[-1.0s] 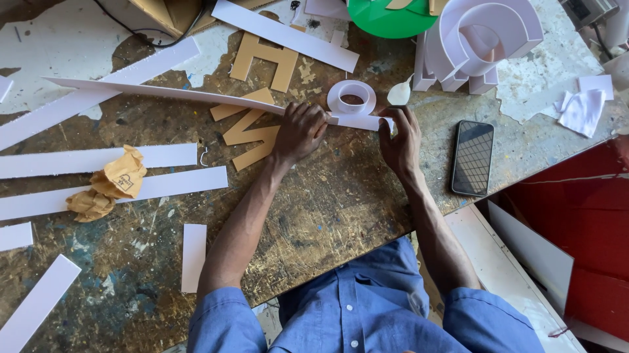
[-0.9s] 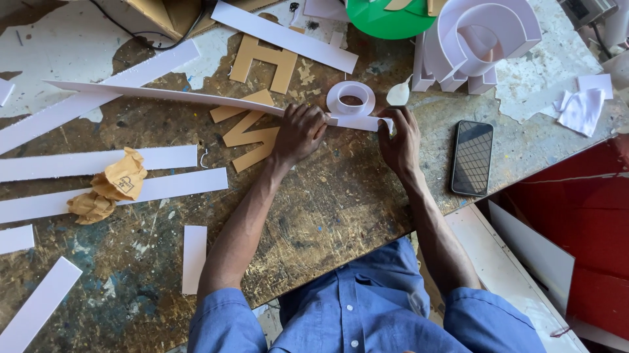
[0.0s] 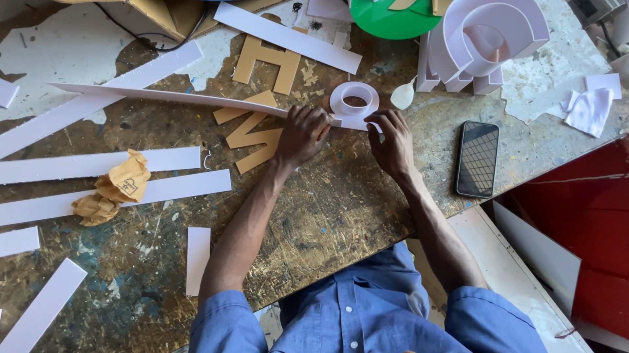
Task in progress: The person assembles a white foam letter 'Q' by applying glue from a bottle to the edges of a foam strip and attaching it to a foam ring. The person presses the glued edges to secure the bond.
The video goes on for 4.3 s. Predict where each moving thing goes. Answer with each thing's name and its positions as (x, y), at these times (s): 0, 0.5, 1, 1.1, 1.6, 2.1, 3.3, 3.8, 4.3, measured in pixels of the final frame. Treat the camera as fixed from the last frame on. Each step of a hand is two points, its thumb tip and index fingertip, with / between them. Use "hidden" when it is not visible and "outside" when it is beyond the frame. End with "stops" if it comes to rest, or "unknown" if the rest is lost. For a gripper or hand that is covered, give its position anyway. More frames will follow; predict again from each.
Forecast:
long white foam strip: (195, 99) (189, 95) (186, 95) (187, 96) (189, 100) (193, 122) (187, 111) stops
tan letter W cutout: (251, 130) (251, 130) (251, 130) (251, 130) (251, 130) (243, 139) (258, 50) (275, 64) (275, 64)
left hand: (329, 123)/(323, 129) (330, 121)/(323, 127) (329, 121)/(323, 122) (328, 123)/(323, 123) (298, 144)/(290, 126) (281, 170)/(273, 143) (310, 80)/(305, 62) (321, 122)/(327, 117) (324, 123)/(322, 122)
right hand: (371, 124)/(366, 121) (338, 117)/(333, 118) (335, 120)/(334, 121) (335, 121)/(334, 121) (332, 118)/(334, 122) (333, 118)/(335, 123) (334, 120)/(337, 124) (335, 121)/(336, 124) (339, 121)/(337, 123)

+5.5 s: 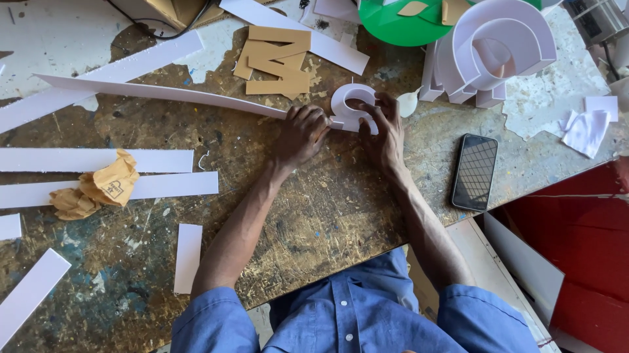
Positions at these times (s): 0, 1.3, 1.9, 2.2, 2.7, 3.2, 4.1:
long white foam strip: (189, 95) (209, 97) (191, 97) (190, 97) (190, 98) (191, 99) (194, 93)
small white glue bottle: (407, 103) (407, 103) (407, 103) (407, 103) (407, 103) (398, 96) (388, 118)
left hand: (329, 127)/(322, 127) (330, 137)/(327, 135) (328, 138)/(328, 133) (328, 136)/(328, 133) (329, 135)/(326, 136) (327, 135)/(325, 143) (324, 132)/(324, 142)
right hand: (363, 119)/(361, 107) (365, 120)/(367, 118) (364, 121)/(375, 98) (367, 124)/(380, 99) (425, 126)/(435, 119) (390, 100)/(399, 78) (374, 122)/(382, 108)

